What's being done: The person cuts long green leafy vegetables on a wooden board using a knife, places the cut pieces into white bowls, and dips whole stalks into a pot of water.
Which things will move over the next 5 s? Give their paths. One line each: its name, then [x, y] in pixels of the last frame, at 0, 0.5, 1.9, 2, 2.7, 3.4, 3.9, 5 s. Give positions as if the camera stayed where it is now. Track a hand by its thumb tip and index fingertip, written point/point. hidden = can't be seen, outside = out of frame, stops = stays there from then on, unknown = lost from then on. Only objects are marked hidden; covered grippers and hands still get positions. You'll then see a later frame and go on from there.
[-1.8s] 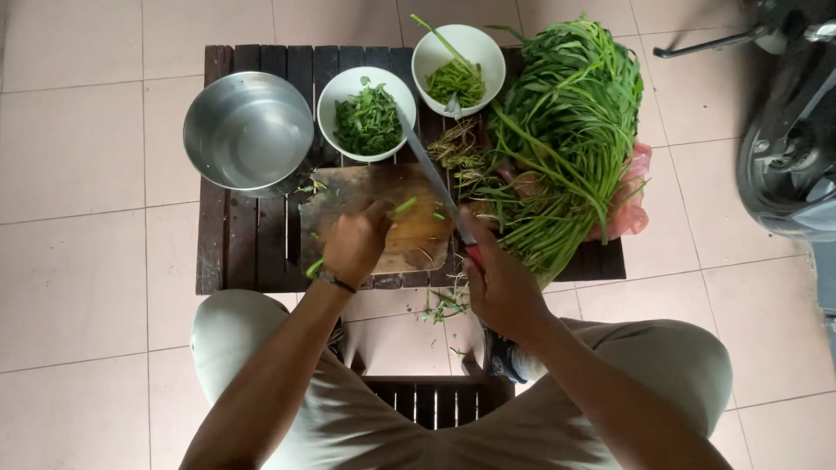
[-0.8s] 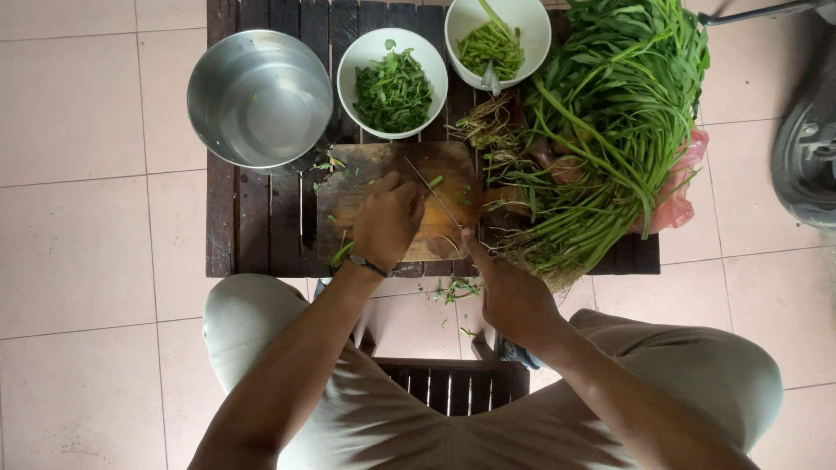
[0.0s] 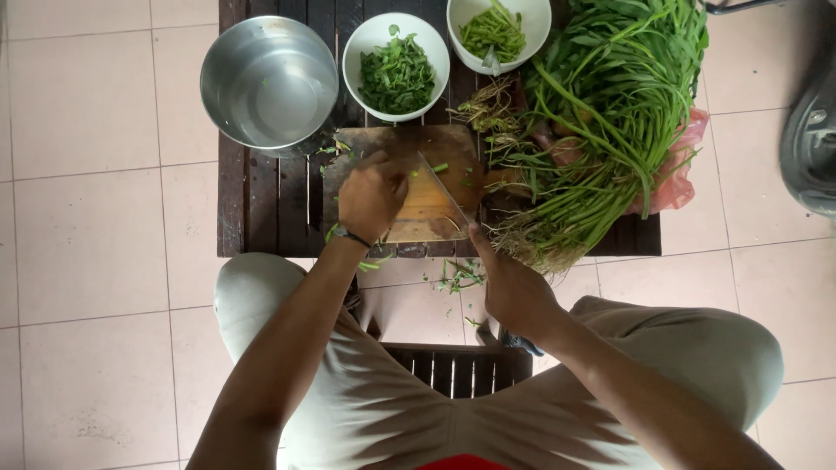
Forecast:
red-handled knife: [460, 211] [457, 186] [447, 217] [448, 217] [430, 198] [446, 200] [436, 204] [445, 220]
left hand: [405, 179]/[408, 171] [420, 188]/[415, 183] [418, 188]/[417, 181] [419, 189]/[416, 182] [413, 186]/[412, 182] [409, 186]/[406, 175] [411, 191]/[405, 183] [404, 182]/[404, 184]
right hand: [493, 279]/[478, 223] [481, 258]/[480, 204] [485, 286]/[467, 229] [488, 290]/[469, 230] [469, 278]/[450, 216] [470, 269]/[467, 213] [465, 269]/[459, 217] [487, 289]/[464, 231]

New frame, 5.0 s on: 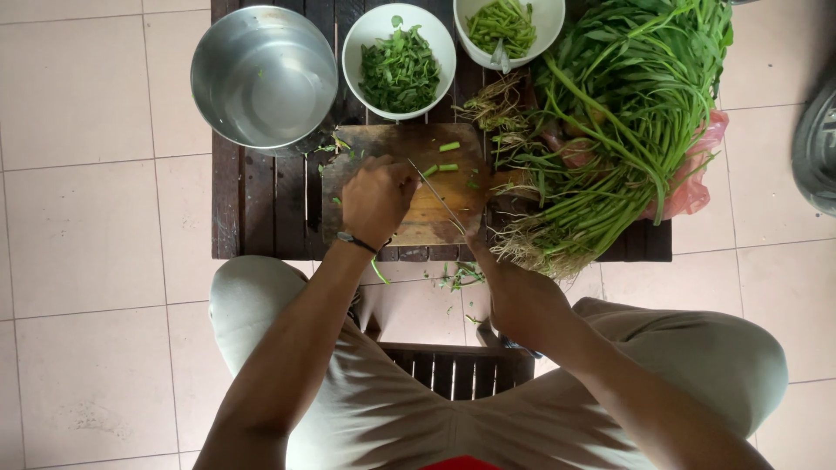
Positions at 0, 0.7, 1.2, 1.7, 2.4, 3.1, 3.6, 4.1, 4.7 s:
red-handled knife: [456, 221] [442, 208] [453, 212] [447, 211] [446, 213] [436, 207] [448, 204] [448, 204] [438, 208]
right hand: [500, 294]/[477, 233] [482, 287]/[461, 222] [488, 292]/[472, 226] [480, 286]/[470, 223] [491, 289]/[470, 227] [476, 280]/[455, 217] [488, 280]/[467, 217] [483, 271]/[472, 216] [477, 279]/[464, 223]

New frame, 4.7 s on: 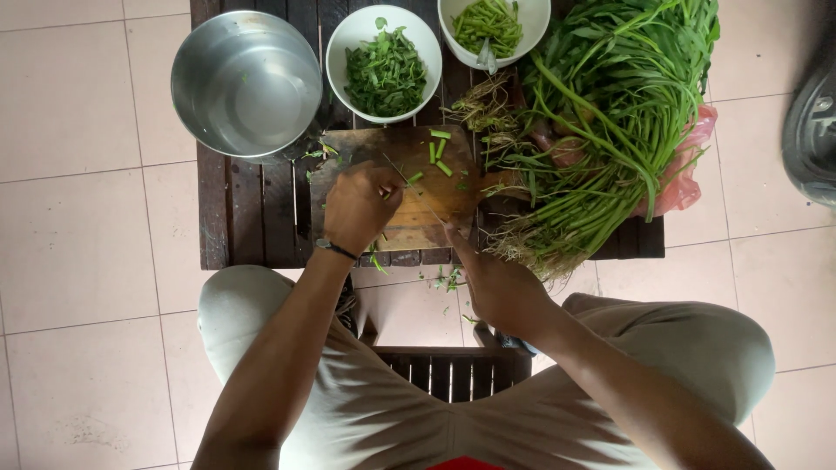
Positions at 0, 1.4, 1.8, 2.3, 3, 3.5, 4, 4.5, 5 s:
red-handled knife: [431, 210] [425, 208] [440, 210] [442, 208] [427, 214] [432, 231] [418, 213] [417, 210] [443, 202]
long green vegetable stalk: [376, 211] [367, 207] [368, 210] [374, 207] [376, 206] [378, 207] [375, 207] [370, 210] [391, 192]
left hand: [398, 188]/[398, 185] [383, 172]/[376, 170] [391, 182]/[383, 168] [393, 197]/[392, 190] [393, 189]/[388, 189] [391, 185]/[390, 186] [391, 185]/[387, 183] [375, 168]/[368, 163] [406, 197]/[400, 174]
right hand: [472, 280]/[457, 225] [461, 281]/[440, 220] [477, 293]/[461, 226] [471, 279]/[466, 218] [468, 288]/[449, 229] [478, 313]/[455, 248] [447, 287]/[438, 222] [456, 290]/[436, 229] [463, 281]/[462, 221]

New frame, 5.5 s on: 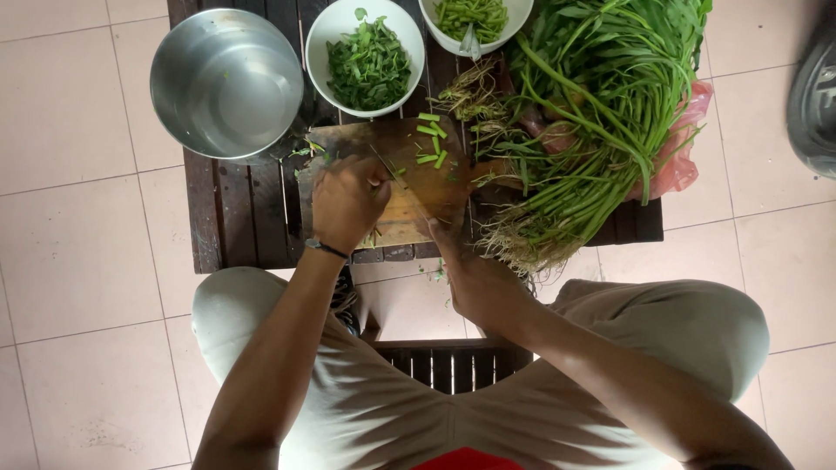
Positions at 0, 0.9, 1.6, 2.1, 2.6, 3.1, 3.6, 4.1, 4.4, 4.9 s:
red-handled knife: [418, 204] [423, 214] [404, 193] [439, 185] [508, 142] [524, 139] [518, 140] [512, 144] [510, 141] [505, 141]
long green vegetable stalk: [375, 184] [369, 182] [367, 174] [383, 157] hidden hidden hidden hidden hidden hidden
handful of cut green stem pieces: [432, 140] [432, 140] [432, 140] [432, 140] [432, 140] [423, 122] [415, 142] [398, 150] [390, 145] [383, 147]
left hand: [386, 182]/[383, 180] [383, 177]/[380, 178] [377, 171]/[371, 170] [383, 166]/[381, 141] [394, 163]/[404, 148] [399, 161]/[444, 126] [405, 177]/[435, 131] [398, 160]/[414, 149] [384, 161]/[408, 146] [385, 161]/[401, 145]
right hand: [454, 278]/[441, 219] [473, 290]/[447, 226] [447, 265]/[424, 204] [454, 252]/[455, 190] [504, 219]/[530, 146] [513, 220]/[544, 149] [511, 223]/[538, 150] [508, 223]/[532, 152] stops

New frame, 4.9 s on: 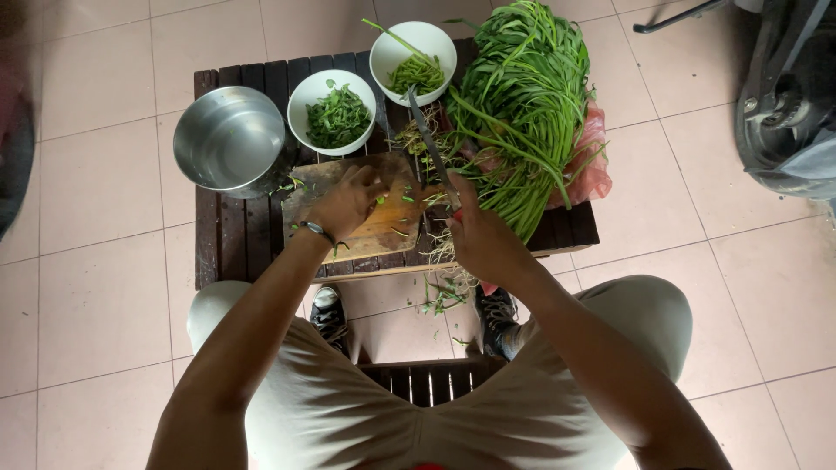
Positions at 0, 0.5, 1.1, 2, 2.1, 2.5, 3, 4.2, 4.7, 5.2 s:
red-handled knife: [439, 164] [439, 169] [432, 171] [430, 177] [430, 176] [430, 173] [438, 160] [444, 144] [424, 170] [411, 196]
handful of cut green stem pieces: [370, 191] [337, 160] [344, 194] [351, 211] [349, 206] [328, 169] [393, 79] [418, 89] stops
short green vegetable stalk: hidden hidden hidden hidden hidden hidden hidden [349, 187] [327, 204] [316, 205]
left hand: [374, 203]/[386, 192] [337, 162]/[331, 148] [318, 148]/[329, 172] [372, 202]/[357, 205] [369, 194]/[357, 203] [318, 154]/[324, 164] [401, 67]/[399, 73] [382, 58]/[382, 39] [346, 217]/[335, 205] [336, 215]/[316, 200]
right hand: [449, 224]/[456, 172] [448, 223]/[454, 173] [444, 226]/[448, 174] [443, 230]/[446, 178] [443, 229]/[446, 175] [443, 228]/[446, 174] [449, 220]/[454, 169] [450, 202]/[462, 154] [435, 224]/[441, 171] [430, 252]/[429, 206]

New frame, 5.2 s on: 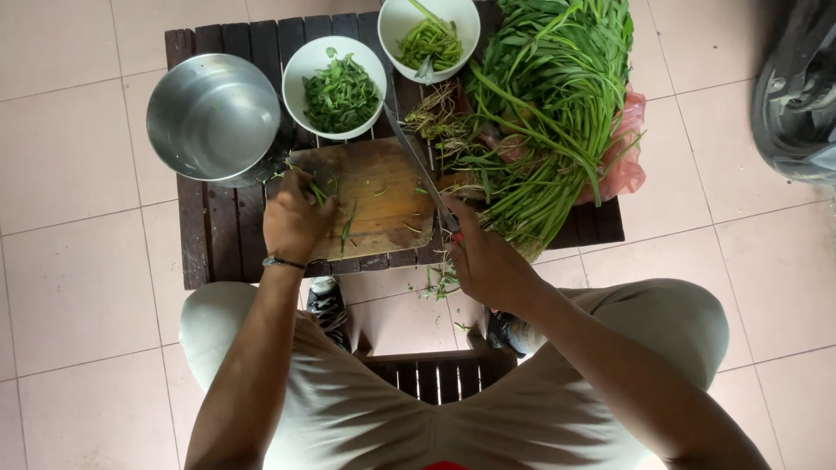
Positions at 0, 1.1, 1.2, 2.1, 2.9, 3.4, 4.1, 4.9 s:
red-handled knife: [428, 183] [409, 208] [409, 210] [403, 217] [388, 207] [408, 192] [395, 209] [394, 216]
short green vegetable stalk: [316, 192] [365, 200] [365, 199] [362, 199] [356, 201] [363, 195] [355, 200] [354, 198]
left hand: [332, 195]/[309, 177] [380, 203]/[374, 191] [379, 203]/[375, 193] [377, 197]/[373, 194] [369, 191]/[368, 190] [382, 195]/[372, 190] [369, 198]/[366, 193] [367, 194]/[364, 196]
right hand: [449, 249]/[449, 195] [440, 270]/[436, 217] [439, 270]/[432, 219] [451, 292]/[428, 230] [430, 273]/[405, 213] [441, 274]/[428, 203] [432, 278]/[419, 219] [432, 284]/[413, 222]

